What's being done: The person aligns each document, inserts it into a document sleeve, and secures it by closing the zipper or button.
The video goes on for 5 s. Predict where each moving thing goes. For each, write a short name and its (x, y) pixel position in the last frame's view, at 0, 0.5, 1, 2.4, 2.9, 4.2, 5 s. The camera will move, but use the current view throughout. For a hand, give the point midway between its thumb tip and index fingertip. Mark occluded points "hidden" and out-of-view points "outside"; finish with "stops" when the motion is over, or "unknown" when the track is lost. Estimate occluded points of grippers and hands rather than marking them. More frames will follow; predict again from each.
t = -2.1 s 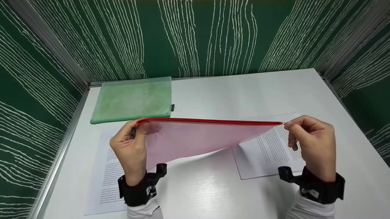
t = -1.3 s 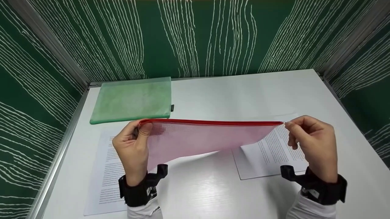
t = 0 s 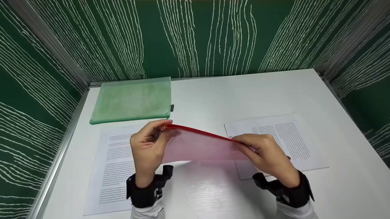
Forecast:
pink mesh zipper pouch: (204, 147) (209, 126) (220, 109) (211, 124) (207, 132) (204, 139) (202, 133)
left hand: (182, 125) (169, 116) (168, 111) (181, 112) (178, 113) (180, 118) (182, 122)
right hand: (240, 144) (260, 129) (275, 122) (256, 115) (248, 118) (244, 126) (241, 128)

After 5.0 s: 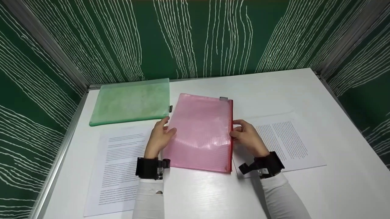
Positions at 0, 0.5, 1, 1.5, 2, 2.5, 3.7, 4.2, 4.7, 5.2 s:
printed paper document: (274, 144) (274, 144) (274, 144) (274, 144) (274, 144) (276, 137) (277, 122) (270, 117) (263, 116) (252, 121)
left hand: (180, 122) (205, 136) (230, 153) (246, 164) (248, 168) (254, 154) (262, 160) (239, 137) (229, 136) (222, 139)
right hand: (238, 127) (239, 128) (245, 129) (259, 129) (260, 127) (271, 129) (306, 122) (300, 113) (296, 112) (284, 116)

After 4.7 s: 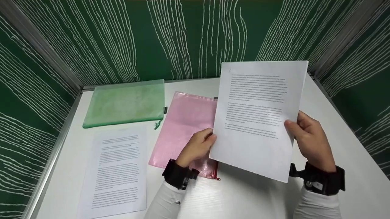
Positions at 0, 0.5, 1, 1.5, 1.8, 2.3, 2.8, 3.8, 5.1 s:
pink mesh zipper pouch: (189, 133) (189, 133) (190, 130) (191, 130) (191, 130) (191, 130) (191, 130) (191, 130) (191, 124)
printed paper document: (257, 117) (247, 122) (247, 120) (242, 121) (242, 121) (248, 114) (250, 117) (273, 123) (277, 124)
left hand: (223, 137) (217, 141) (219, 139) (215, 128) (216, 126) (218, 129) (219, 133) (226, 153) (210, 137)
right hand: (289, 113) (278, 117) (278, 115) (275, 120) (278, 119) (282, 115) (286, 115) (308, 118) (314, 118)

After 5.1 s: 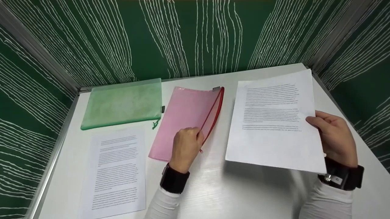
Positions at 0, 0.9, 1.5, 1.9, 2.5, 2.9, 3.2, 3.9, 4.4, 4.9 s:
pink mesh zipper pouch: (188, 123) (190, 122) (194, 126) (197, 127) (195, 127) (197, 127) (198, 127) (200, 127) stops
printed paper document: (274, 120) (269, 130) (265, 130) (264, 127) (252, 124) (254, 123) (255, 123) (255, 124) (252, 125) (244, 123)
left hand: (207, 135) (200, 131) (208, 136) (212, 140) (214, 142) (219, 146) (223, 157) (220, 160) (220, 154) (224, 142)
right hand: (311, 113) (299, 116) (296, 116) (299, 115) (288, 115) (289, 114) (289, 114) (292, 114) (286, 115) (277, 114)

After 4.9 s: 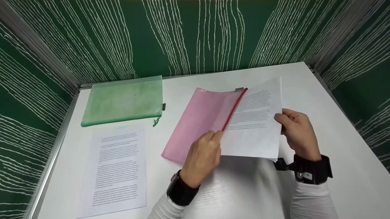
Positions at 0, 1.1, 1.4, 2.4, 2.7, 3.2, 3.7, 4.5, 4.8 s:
pink mesh zipper pouch: (203, 123) (201, 124) (206, 123) (208, 123) (210, 122) (214, 123) (216, 124) stops
printed paper document: (246, 120) (231, 123) (231, 123) (225, 123) (224, 122) (222, 124) stops
left hand: (225, 140) (227, 142) (228, 144) (229, 144) (230, 144) (233, 144) (235, 145) (237, 145) (239, 146)
right hand: (280, 111) (267, 114) (265, 115) (260, 116) (258, 116) (258, 118) (256, 118) (252, 122) (251, 122)

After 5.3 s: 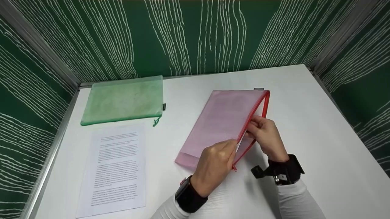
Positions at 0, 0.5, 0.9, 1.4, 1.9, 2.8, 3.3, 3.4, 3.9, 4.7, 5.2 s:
pink mesh zipper pouch: (221, 127) (220, 129) (222, 127) (223, 128) (231, 129) (241, 129) (242, 146) (241, 146) (235, 144) (235, 144) (234, 149)
printed paper document: (222, 126) (221, 128) (223, 127) (225, 128) (232, 130) (241, 130) (242, 148) (241, 148) (235, 145) (235, 146) (234, 150)
left hand: (243, 147) (241, 140) (232, 133) (224, 128) (229, 135) (214, 125) (205, 120) (203, 118) (206, 115) (205, 117) (208, 119)
right hand: (251, 121) (250, 121) (253, 123) (258, 127) (267, 116) (283, 114) (279, 118) (273, 116) (231, 120) (205, 122) (210, 120)

